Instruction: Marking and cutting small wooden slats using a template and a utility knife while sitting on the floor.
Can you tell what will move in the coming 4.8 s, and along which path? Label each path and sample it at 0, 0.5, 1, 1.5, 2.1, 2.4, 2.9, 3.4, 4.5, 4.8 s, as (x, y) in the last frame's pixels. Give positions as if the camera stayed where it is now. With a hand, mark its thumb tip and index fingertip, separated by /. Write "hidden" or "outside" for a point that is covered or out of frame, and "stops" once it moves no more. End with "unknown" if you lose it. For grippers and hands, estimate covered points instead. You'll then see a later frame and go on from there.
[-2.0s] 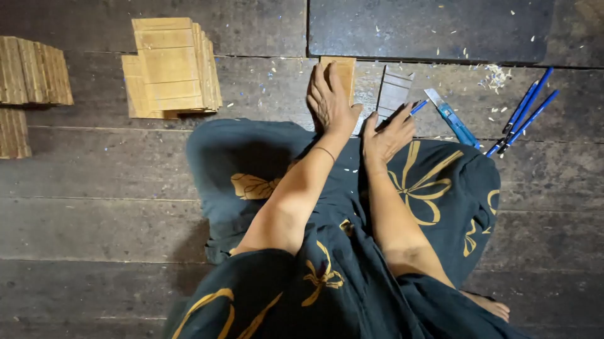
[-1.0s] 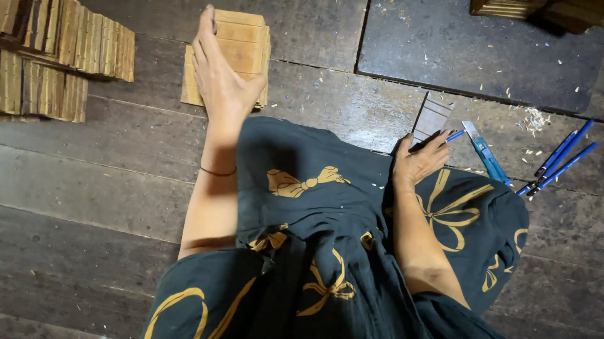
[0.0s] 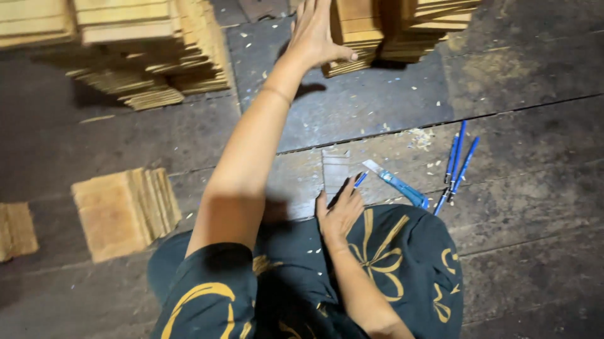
thin wooden slat: (357, 13) (358, 21) (283, 187) (282, 183) (278, 186) (286, 176) stops
gray tapered template: (336, 173) (336, 172) (334, 174) (333, 174) (320, 176) (281, 183) stops
short blue pencil: (359, 182) (358, 179) (356, 185) (356, 185) (346, 185) (308, 186) (305, 185) (304, 185) (306, 167) (296, 159)
left hand: (356, 61)/outside (355, 59)/outside (287, 220)/(282, 170) (280, 214)/(278, 186) (265, 217)/(265, 197) (276, 195)/(273, 178) (273, 194)/(268, 173) (274, 193)/(269, 173) (286, 205)/(280, 178) (286, 204)/(280, 177)
right hand: (324, 192)/(355, 178) (325, 191)/(353, 177) (320, 195)/(349, 182) (320, 193)/(351, 181) (313, 197)/(337, 183) (280, 206)/(301, 184) (293, 203)/(298, 187) (293, 201)/(298, 185) (309, 171)/(309, 166) (299, 162)/(297, 156)

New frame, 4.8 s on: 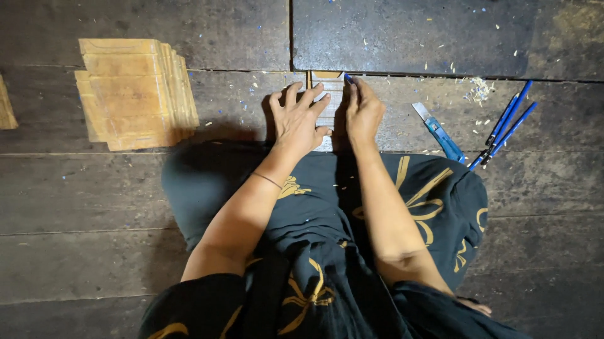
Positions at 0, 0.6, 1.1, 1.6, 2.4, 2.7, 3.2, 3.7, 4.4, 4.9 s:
short blue pencil: (350, 81) (350, 133) (350, 81) (345, 136) (311, 101) (312, 89) (310, 91) (313, 98) (315, 151) (356, 93)
left hand: (327, 132)/(328, 99) (327, 130)/(330, 99) (326, 130)/(330, 99) (326, 130)/(330, 99) (324, 86)/(337, 40) (323, 87)/outside (328, 87)/outside (326, 86)/outside (326, 89)/(354, 3) (324, 100)/(327, 95)
right hand: (353, 85)/(351, 77) (358, 136)/(353, 134) (357, 88)/(351, 83) (349, 146)/(344, 137) (317, 129)/(313, 105) (309, 110)/(308, 97) (307, 110)/(307, 103) (314, 121)/(311, 101) (322, 172)/(320, 155) (364, 98)/(360, 91)

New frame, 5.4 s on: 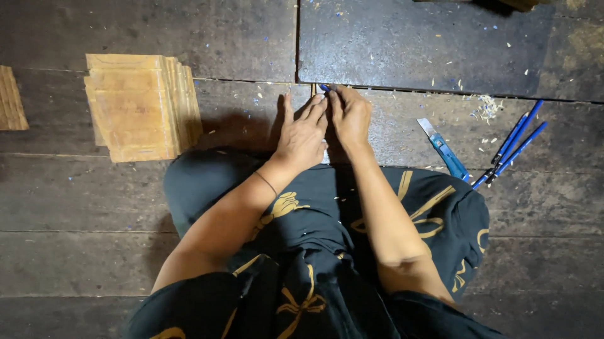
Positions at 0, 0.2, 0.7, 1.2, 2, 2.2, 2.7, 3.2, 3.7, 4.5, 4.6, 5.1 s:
short blue pencil: (326, 89) (323, 88) hidden hidden hidden hidden hidden hidden (335, 148) (321, 157) (319, 159) (337, 150)
left hand: (326, 145)/(326, 114) (330, 145)/(326, 117) (325, 135)/(323, 124) (326, 134)/(324, 120) (324, 134)/(327, 112) (323, 132)/(326, 111) (315, 125)/(324, 118) (317, 125)/(324, 118) (312, 136)/(328, 111) (315, 132)/(332, 107) (317, 136)/(330, 108) (314, 133)/(331, 108)
right hand: (333, 93)/(330, 88) (329, 91)/(325, 87) (336, 92)/(331, 95) (345, 93)/(342, 95) (353, 92)/(350, 93) (354, 90)/(351, 91) (352, 88)/(355, 95) (350, 97)/(355, 99) (346, 163)/(340, 148) (324, 177)/(314, 164) (327, 170)/(323, 159) (338, 161)/(341, 158)

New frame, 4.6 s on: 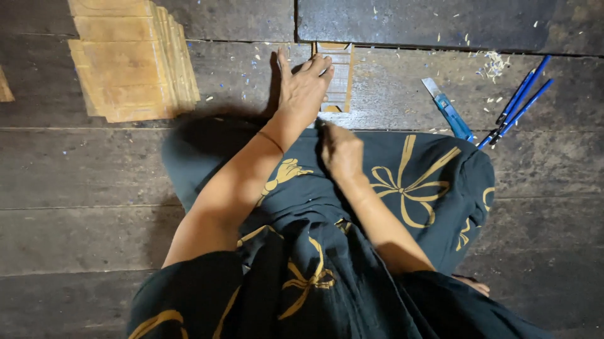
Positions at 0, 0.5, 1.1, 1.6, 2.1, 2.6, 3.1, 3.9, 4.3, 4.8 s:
thin wooden slat: (334, 78) (334, 78) (329, 78) (340, 73) (204, 75) (129, 54) (126, 61) stops
thin wooden slat: hidden hidden hidden hidden hidden hidden outside (409, 26) (362, 82) (337, 89)
gray tapered template: (337, 78) (337, 78) (358, 85) (404, 88) (404, 90) (404, 89) (415, 83) (421, 78) (413, 81) (408, 84)
short blue pencil: (321, 122) (338, 114) (385, 89) (421, 105) (424, 103) (423, 102) (429, 98) (432, 92) (425, 96) (424, 98)
left hand: (318, 100)/(330, 69) (314, 96)/(331, 68) (309, 80)/(317, 54) (355, 104)/(331, 55) (233, 123)/(153, 71) (167, 99)/(58, 35) outside unknown
right hand: (330, 134)/(325, 123) (340, 125)/(342, 122) (346, 113)/(380, 91) (380, 105)/(418, 102) (386, 104)/(422, 101) (386, 104)/(421, 101) (384, 103)/(426, 97) (389, 99)/(427, 91) (381, 103)/(423, 94) (379, 103)/(422, 96)

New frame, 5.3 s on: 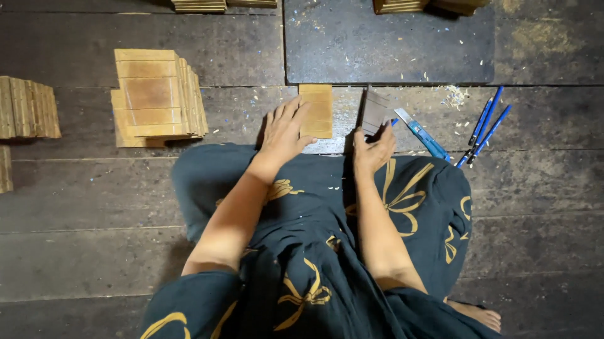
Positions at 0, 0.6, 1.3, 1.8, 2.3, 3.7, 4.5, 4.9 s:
gray tapered template: (376, 112) (316, 114) (318, 111) (317, 109) (320, 115) stops
short blue pencil: (393, 123) (340, 120) (335, 118) (338, 116) (330, 137) (350, 197) (354, 200) (327, 202)
blue utility knife: (424, 137) (424, 137) (424, 137) (424, 137) (424, 137) (375, 220) (387, 216) (470, 195)
left hand: (312, 143)/(309, 106) (303, 134)/(302, 113) (312, 141)/(306, 104) (317, 135)/(307, 102) (334, 143)/(342, 141) (342, 205)/(349, 197) (347, 211)/(356, 213) (325, 213)/(334, 199)
right hand: (358, 131)/(386, 122) (319, 138)/(335, 121) (322, 134)/(330, 119) (340, 128)/(341, 116) (376, 133)/(385, 128) (353, 211)/(357, 182) (358, 209)/(356, 188) (450, 177)/(447, 158)

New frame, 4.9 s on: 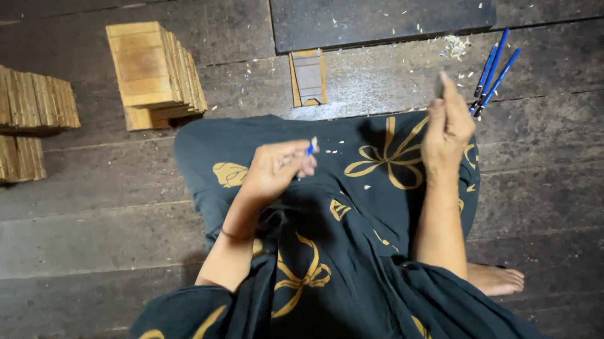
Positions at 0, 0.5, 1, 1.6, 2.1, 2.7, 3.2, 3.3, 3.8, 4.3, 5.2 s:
short blue pencil: (310, 151) (327, 138) (330, 138) (324, 146) (339, 139) (340, 140) (343, 139) (344, 140) (341, 144) (305, 160) (336, 139)
blue utility knife: (447, 118) (350, 152) (354, 150) (419, 135) (361, 151) (366, 151) (373, 149) (376, 148) (376, 148) (459, 137) (357, 153)
left hand: (308, 161)/(317, 147) (323, 149)/(332, 146) (324, 149)/(333, 147) (326, 151)/(332, 139) (337, 151)/(341, 135) (337, 154)/(341, 138) (338, 155)/(343, 137) (340, 156)/(345, 138) (336, 156)/(343, 139) (310, 166)/(317, 149) (333, 155)/(336, 139)
right hand: (427, 104)/(423, 86) (331, 149)/(328, 121) (331, 147)/(327, 123) (404, 117)/(401, 98) (337, 149)/(338, 121) (339, 149)/(338, 122) (345, 148)/(341, 126) (347, 148)/(343, 125) (344, 150)/(339, 128) (427, 113)/(421, 107) (333, 147)/(329, 125)

